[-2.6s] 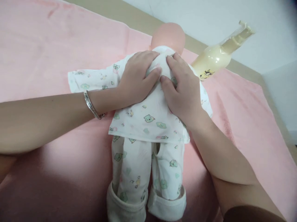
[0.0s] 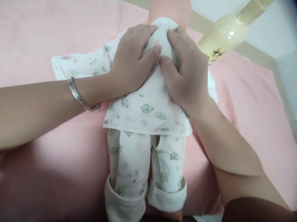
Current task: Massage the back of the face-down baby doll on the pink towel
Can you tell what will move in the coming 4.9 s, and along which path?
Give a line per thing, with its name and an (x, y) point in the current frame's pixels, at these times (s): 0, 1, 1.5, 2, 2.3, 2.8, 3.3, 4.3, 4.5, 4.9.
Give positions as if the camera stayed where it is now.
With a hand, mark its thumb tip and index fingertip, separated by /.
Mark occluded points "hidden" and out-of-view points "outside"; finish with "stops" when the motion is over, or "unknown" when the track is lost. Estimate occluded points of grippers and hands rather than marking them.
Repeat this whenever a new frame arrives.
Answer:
left hand: (156, 47)/(163, 40) (155, 46)/(159, 41) (154, 48)/(158, 37) (154, 48)/(158, 37) (154, 48)/(160, 37) (154, 48)/(161, 37) (155, 48)/(163, 37) (156, 46)/(151, 48) (153, 47)/(148, 48) (151, 50)/(151, 44)
right hand: (164, 61)/(155, 32) (160, 60)/(162, 38) (159, 61)/(160, 38) (160, 61)/(162, 38) (159, 61)/(160, 38) (159, 61)/(159, 37) (160, 60)/(158, 36) (166, 53)/(172, 40) (166, 60)/(170, 41) (164, 59)/(171, 43)

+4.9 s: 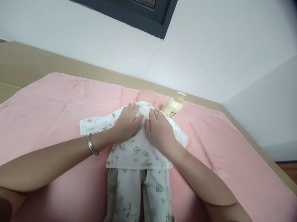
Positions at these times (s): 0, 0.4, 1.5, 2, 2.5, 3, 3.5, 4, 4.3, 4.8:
right hand: (147, 120)/(151, 110) (145, 117)/(149, 107) (143, 123)/(141, 112) stops

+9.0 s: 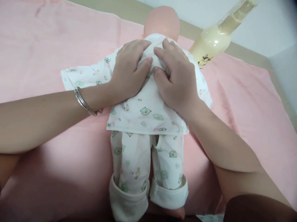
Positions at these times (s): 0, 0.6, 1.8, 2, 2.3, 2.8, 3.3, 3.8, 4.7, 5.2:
left hand: (148, 61)/(156, 48) (151, 61)/(156, 48) (152, 59)/(155, 50) (150, 60)/(155, 49) (150, 61)/(155, 49) (147, 59)/(150, 47) (146, 60)/(149, 50) (147, 60)/(150, 49) (147, 60)/(152, 49) (147, 60)/(153, 49)
right hand: (156, 71)/(147, 50) (158, 72)/(154, 49) (161, 71)/(151, 54) (160, 71)/(153, 52) (156, 74)/(151, 50) (154, 71)/(156, 48) (152, 71)/(154, 52) stops

